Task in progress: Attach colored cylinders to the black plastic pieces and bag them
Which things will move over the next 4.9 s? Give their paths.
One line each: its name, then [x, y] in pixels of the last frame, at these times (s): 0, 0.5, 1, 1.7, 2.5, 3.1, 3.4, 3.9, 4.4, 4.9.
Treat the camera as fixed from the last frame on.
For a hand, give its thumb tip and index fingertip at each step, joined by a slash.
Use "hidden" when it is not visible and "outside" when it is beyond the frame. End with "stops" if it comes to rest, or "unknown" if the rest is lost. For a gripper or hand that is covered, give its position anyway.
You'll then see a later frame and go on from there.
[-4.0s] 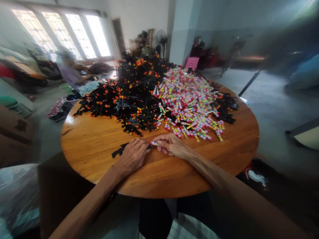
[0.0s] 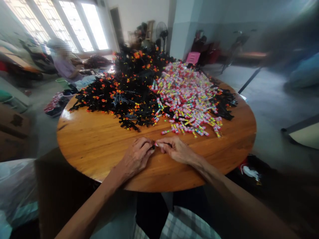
black plastic toy gun: [150, 147] [149, 149] [59, 173] hidden hidden hidden hidden hidden hidden hidden
colored candy cylinder: [158, 144] [155, 148] [63, 163] hidden hidden hidden hidden hidden hidden hidden
black plastic toy gun: [131, 125] [131, 125] [131, 125] [135, 128] [132, 134] [142, 126] [139, 134] [140, 136] [141, 136] [139, 140]
left hand: [151, 150]/[155, 149] [152, 150]/[157, 147] [71, 164]/[69, 162] [132, 131]/[138, 130] [130, 137]/[140, 136] [135, 134]/[146, 131] [133, 133]/[141, 134] [136, 136]/[144, 136] [140, 137]/[141, 137] [141, 140]/[143, 140]
right hand: [161, 145]/[163, 153] [159, 149]/[165, 156] [169, 138]/[162, 134] [165, 140]/[159, 136] [164, 143]/[160, 140] [162, 144]/[159, 138] [164, 142]/[160, 139] [164, 142]/[161, 139] [164, 141]/[160, 141] [163, 141]/[160, 141]

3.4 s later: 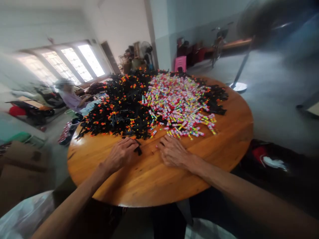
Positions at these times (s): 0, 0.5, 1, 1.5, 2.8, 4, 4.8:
black plastic toy gun: [137, 148] [139, 150] [139, 149] [138, 154] [145, 159] [68, 199] hidden
colored candy cylinder: [158, 147] [158, 147] [157, 148] [158, 148] [154, 154] [73, 188] hidden
black plastic toy gun: hidden hidden [120, 146] [120, 146] [120, 146] [120, 146] [128, 158]
left hand: [132, 149]/[140, 147] [135, 150]/[143, 148] [139, 150]/[141, 150] [141, 153]/[142, 153] [151, 161]/[153, 157] [78, 190]/[73, 195] [130, 162]/[133, 152]
right hand: [162, 151]/[159, 148] [163, 151]/[160, 148] [163, 150]/[159, 150] [161, 150]/[159, 151] [155, 156]/[154, 160] [171, 139]/[168, 135] [169, 154]/[163, 151]

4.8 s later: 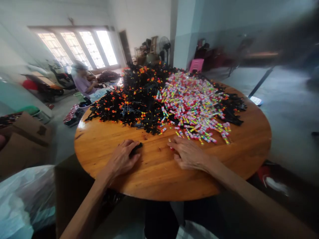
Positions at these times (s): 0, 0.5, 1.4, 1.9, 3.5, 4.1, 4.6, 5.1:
black plastic toy gun: [135, 149] [139, 147] [151, 153] [152, 154] [90, 172] hidden hidden hidden
colored candy cylinder: [170, 141] [162, 146] [159, 150] [160, 150] [93, 166] hidden hidden hidden
black plastic toy gun: hidden hidden hidden hidden hidden [136, 131] [145, 135] [136, 132]
left hand: [136, 154]/[140, 145] [138, 150]/[140, 150] [151, 155]/[155, 155] [152, 157]/[155, 156] [91, 170]/[90, 169] [137, 136]/[136, 143] [148, 138]/[144, 147] [133, 119]/[132, 127]
right hand: [176, 153]/[170, 149] [164, 148]/[162, 149] [161, 152]/[156, 153] [161, 153]/[156, 154] [178, 142]/[173, 140] [171, 147]/[169, 143] [169, 147]/[165, 143] [168, 146]/[166, 144]

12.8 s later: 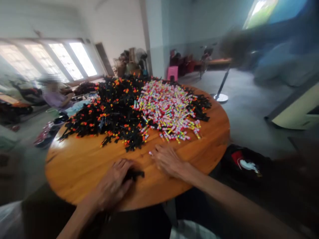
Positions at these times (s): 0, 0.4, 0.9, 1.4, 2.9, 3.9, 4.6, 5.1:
black plastic toy gun: [134, 175] [134, 173] [140, 161] [139, 163] [138, 164] [34, 228] hidden hidden
colored candy cylinder: [151, 153] [152, 156] [148, 158] [147, 159] [144, 161] [46, 206] hidden hidden
black plastic toy gun: hidden hidden hidden hidden [133, 146] [131, 150] [133, 152] [148, 154]
left hand: [129, 179]/[136, 165] [133, 176]/[134, 173] [136, 167]/[142, 159] [140, 167]/[142, 160] [138, 169]/[142, 164] [45, 215]/[45, 214] [132, 172]/[133, 164] [137, 163]/[135, 150]
right hand: [154, 161]/[152, 158] [154, 158]/[153, 158] [148, 160]/[149, 165] [148, 161]/[146, 163] [146, 163]/[145, 165] [137, 151]/[132, 147] [140, 151]/[132, 153] [148, 151]/[143, 151]

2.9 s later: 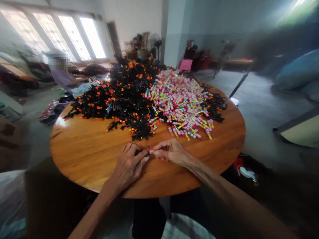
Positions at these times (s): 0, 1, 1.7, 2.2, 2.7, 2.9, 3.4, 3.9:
black plastic toy gun: [145, 154] [39, 198] hidden hidden hidden hidden hidden hidden
colored candy cylinder: [152, 153] [51, 180] hidden hidden hidden hidden hidden hidden
black plastic toy gun: [141, 135] [138, 139] [139, 141] [160, 146] [147, 146] [150, 152] [146, 157] [148, 156]
colored candy cylinder: hidden hidden hidden hidden hidden hidden [168, 130] [164, 141]
left hand: [145, 159]/[149, 155] [50, 188]/[50, 186] [137, 161]/[138, 154] [146, 153]/[145, 139] [149, 150]/[149, 143] [152, 153]/[151, 144] [149, 156]/[152, 149] [150, 158]/[153, 153]
right hand: [154, 154]/[152, 156] [144, 141]/[139, 136] [146, 141]/[138, 142] [159, 143]/[154, 142] [165, 147]/[162, 141] [173, 139]/[170, 133] [173, 139]/[169, 133] [166, 144]/[166, 145]

